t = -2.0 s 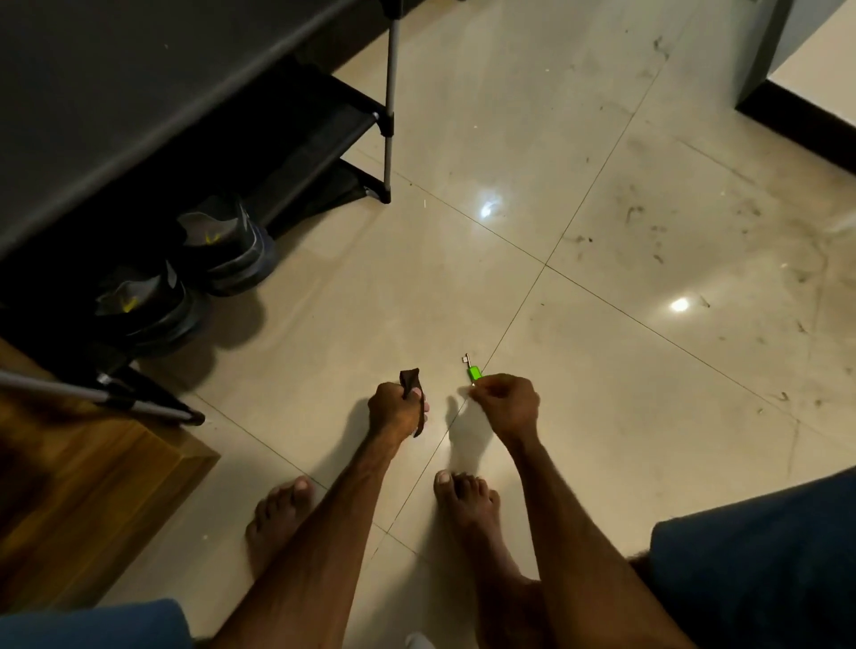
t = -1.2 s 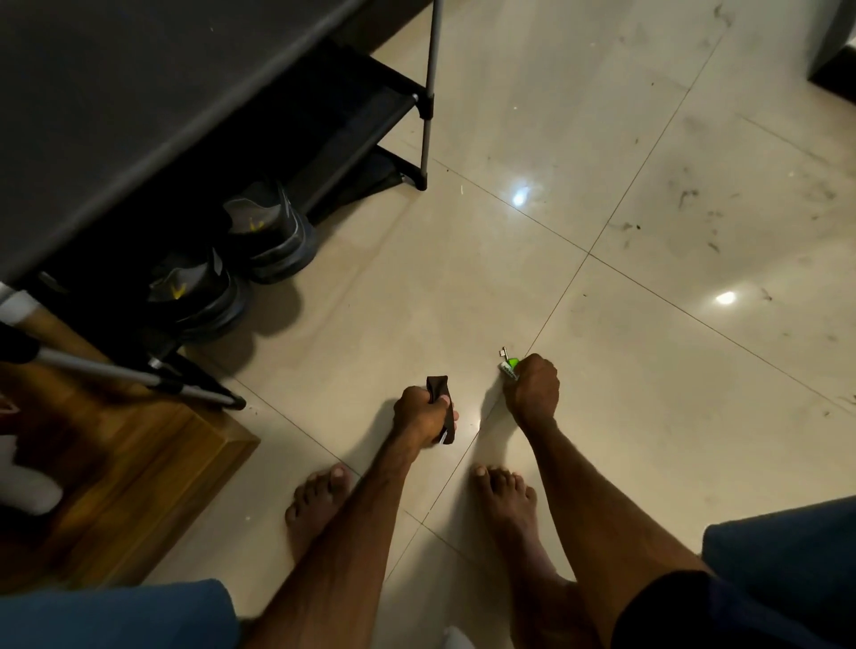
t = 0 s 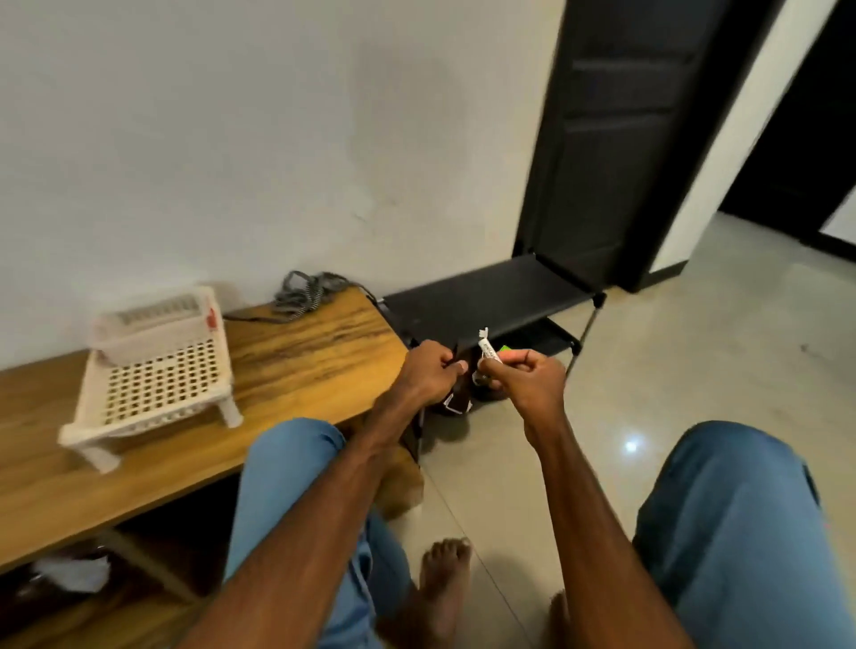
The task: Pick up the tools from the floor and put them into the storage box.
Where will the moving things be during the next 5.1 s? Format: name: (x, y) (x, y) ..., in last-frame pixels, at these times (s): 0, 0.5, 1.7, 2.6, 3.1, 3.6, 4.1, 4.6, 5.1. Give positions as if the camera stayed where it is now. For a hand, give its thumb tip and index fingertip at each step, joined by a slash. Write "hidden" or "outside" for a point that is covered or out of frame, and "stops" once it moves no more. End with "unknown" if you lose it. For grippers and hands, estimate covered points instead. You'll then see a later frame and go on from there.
dark brown flat strip: (459, 393) (243, 334) (145, 361) stops
key with green tag: (502, 353) (280, 333) (177, 354) stops
white battery: (488, 351) (264, 311) hidden (161, 376) stops
left hand: (463, 361)/(451, 380) (226, 324)/(221, 324) (119, 356)/(95, 347) outside outside outside outside outside outside
right hand: (482, 367)/(494, 361) (270, 337)/(278, 326) (165, 369)/(156, 346) outside outside outside outside outside outside

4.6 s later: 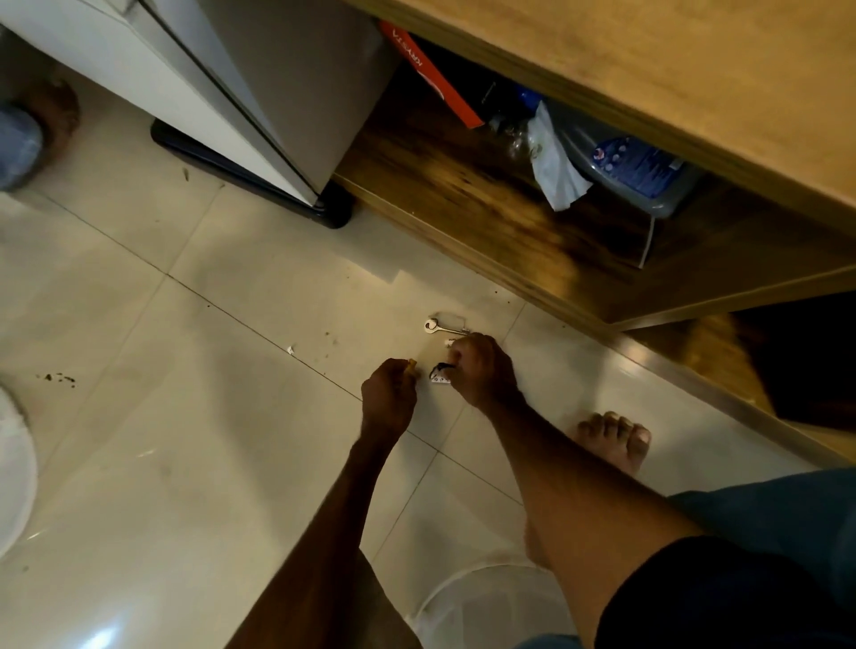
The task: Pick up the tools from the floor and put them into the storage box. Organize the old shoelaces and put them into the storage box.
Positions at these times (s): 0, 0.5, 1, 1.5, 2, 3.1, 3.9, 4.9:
small yellow tube: (411, 365) hidden hidden hidden hidden (543, 229) hidden outside
black square-faced watch: (443, 368) (466, 348) (460, 357) (470, 364) (472, 363) (690, 95) hidden outside
white battery: (451, 343) hidden hidden hidden hidden (738, 75) hidden hidden
silver key with clear tag: (445, 327) (445, 327) (445, 327) (457, 332) (446, 340) (586, 166) hidden outside
left hand: (410, 363)/(412, 369) (448, 380)/(448, 374) (427, 339)/(424, 351) (437, 348)/(442, 341) (437, 355)/(432, 357) (635, 229)/(569, 298) unknown
right hand: (445, 372)/(453, 364) (469, 362)/(465, 342) (464, 377)/(471, 365) (473, 366)/(487, 347) (465, 372)/(485, 358) (636, 154)/(707, 164) unknown

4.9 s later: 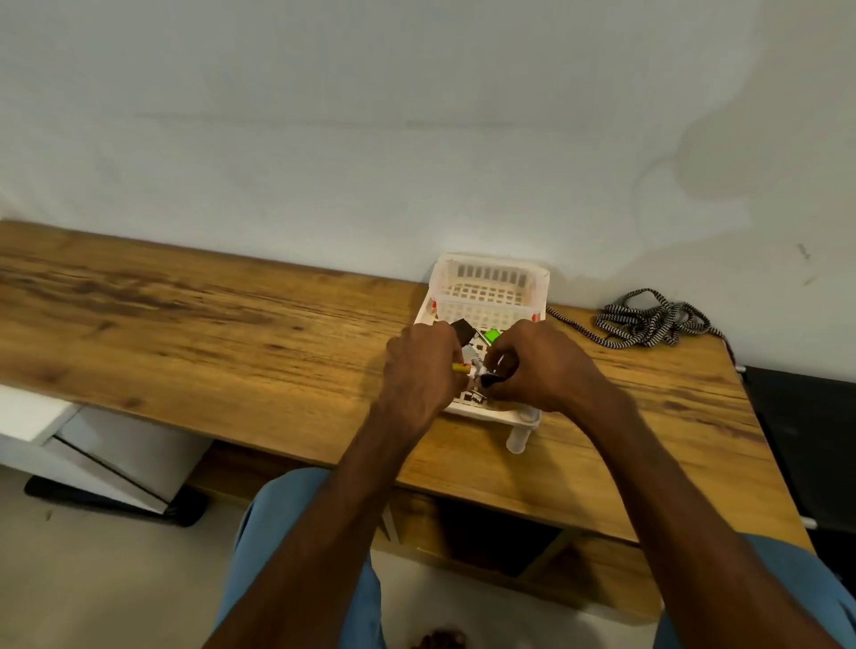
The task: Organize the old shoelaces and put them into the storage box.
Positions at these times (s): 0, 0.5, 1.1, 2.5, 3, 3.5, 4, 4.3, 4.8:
black square-faced watch: (492, 379) (503, 387) (501, 399) stops
black and white striped shoelace: (635, 321) (635, 321) (635, 321) (662, 317) (654, 294) (658, 325) (625, 286) (647, 324) (607, 291)
left hand: (473, 376)/(458, 356) (474, 368)/(466, 354) (484, 342)/(485, 336) (668, 277)/(665, 314) (697, 291)/(721, 246) (636, 318)/(686, 323) (640, 285)/(666, 266) (653, 296)/(680, 329) (633, 255)/(659, 262)
right hand: (482, 388)/(485, 365) (506, 385)/(501, 371) (528, 346)/(525, 342) (709, 275)/(692, 281) (662, 299)/(652, 312) (710, 284)/(696, 286) (653, 330)/(641, 343) (704, 275)/(685, 293) (642, 332)/(623, 355)

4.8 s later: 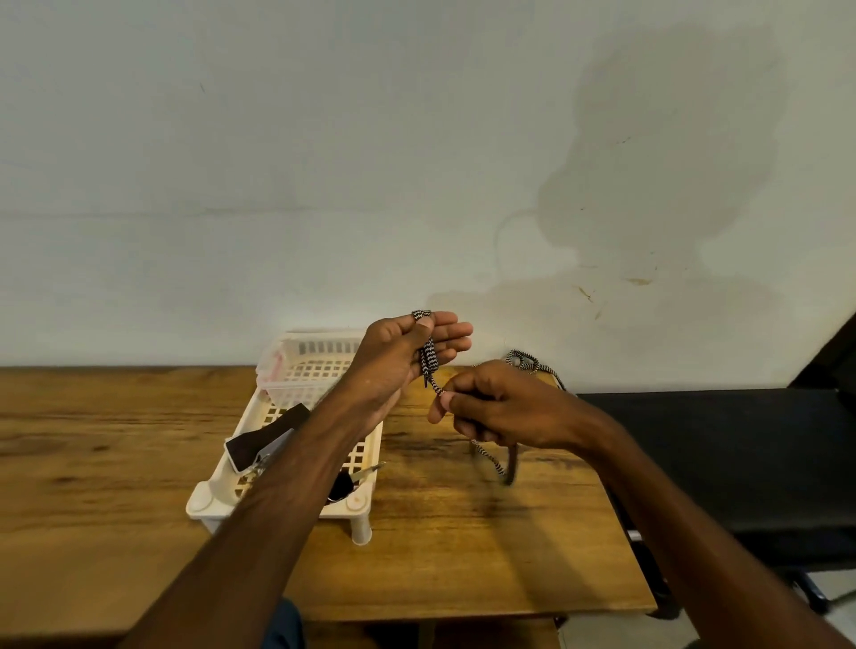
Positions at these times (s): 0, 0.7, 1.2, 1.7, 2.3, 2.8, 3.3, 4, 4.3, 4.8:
black and white striped shoelace: (427, 353) (450, 347) (461, 372) (435, 363) (443, 359) (401, 358) (366, 359) (339, 340) (351, 359) (357, 366)
left hand: (429, 319)/(456, 323) (446, 313)/(483, 325) (463, 335)/(499, 367) (440, 327)/(463, 349) (444, 326)/(439, 376) (401, 337)/(407, 365) (359, 310)/(362, 350) (339, 319)/(344, 332) (346, 344)/(339, 355) (352, 356)/(328, 351)
right hand: (448, 393)/(439, 417) (451, 388)/(445, 414) (492, 339)/(480, 350) (451, 381)/(444, 388) (451, 364)/(429, 351) (409, 365)/(394, 372) (366, 347)/(366, 365) (361, 320)/(366, 346) (379, 323)/(378, 328) (401, 337)/(398, 341)

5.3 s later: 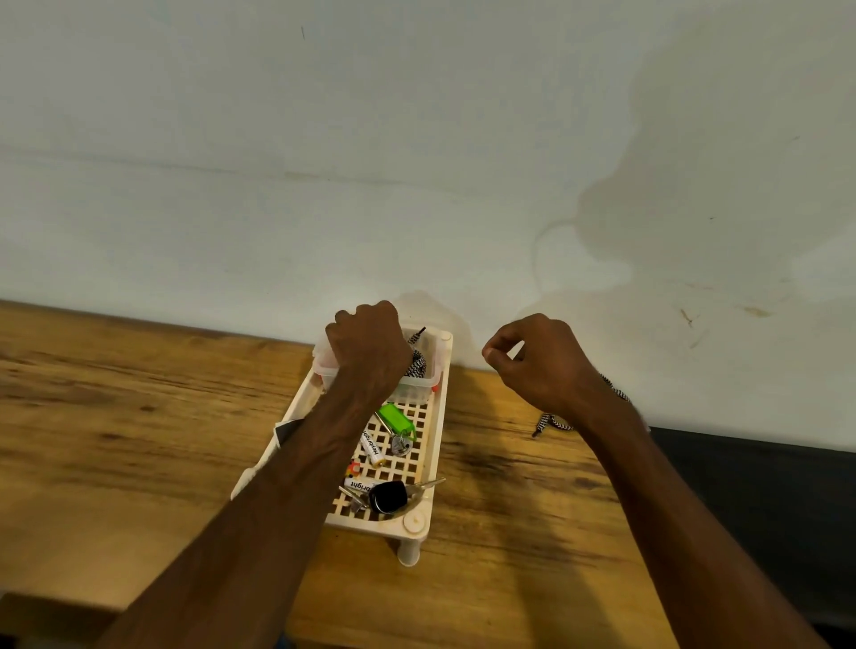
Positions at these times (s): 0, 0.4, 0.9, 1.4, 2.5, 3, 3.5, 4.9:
black and white striped shoelace: (555, 422) (555, 422) (561, 406) (600, 426) (599, 446) (618, 451) (569, 410) (547, 393)
left hand: (406, 344)/(380, 322) (414, 348)/(421, 342) (460, 339)/(476, 331) (589, 392)/(593, 375) (573, 393)/(597, 402) (565, 387)/(588, 403) (569, 412)/(610, 354) (548, 377)/(578, 359)
right hand: (490, 350)/(485, 353) (503, 358)/(497, 361) (568, 426)/(567, 414) (602, 389)/(592, 413) (600, 423)/(575, 413) (619, 377)/(601, 384) (551, 422)/(538, 439) (543, 435)/(527, 452)

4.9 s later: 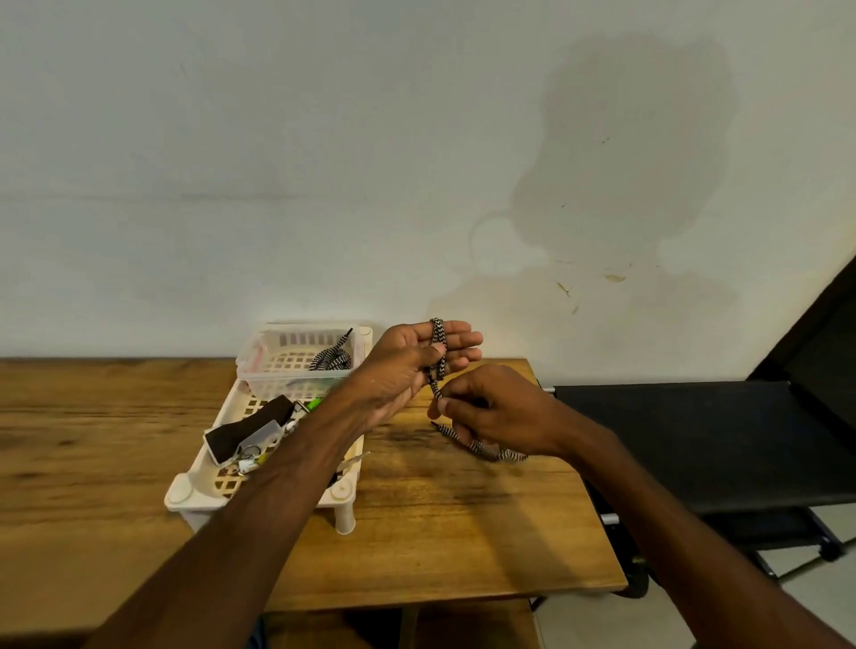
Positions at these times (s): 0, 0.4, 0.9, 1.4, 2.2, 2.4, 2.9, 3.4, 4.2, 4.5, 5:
black and white striped shoelace: (439, 361) (458, 374) (442, 359) (460, 367) (436, 377) (453, 367) (421, 352) (438, 371) (405, 358) (389, 357) (351, 362)
left hand: (444, 350)/(467, 332) (461, 349)/(487, 389) (451, 337)/(477, 329) (468, 345)/(480, 395) (443, 342)/(458, 381) (464, 340)/(472, 387) (426, 313)/(453, 328) (444, 326)/(459, 388) (417, 325)/(401, 381) (389, 329)/(386, 368) (341, 303)/(348, 338)
right hand: (441, 398)/(432, 414) (478, 349)/(474, 364) (443, 395)/(436, 410) (500, 329)/(485, 345) (463, 362)/(453, 397) (488, 327)/(477, 351) (431, 389)/(422, 415) (458, 356)/(457, 352) (424, 359)/(413, 351) (399, 352)/(390, 354) (359, 342)/(355, 334)

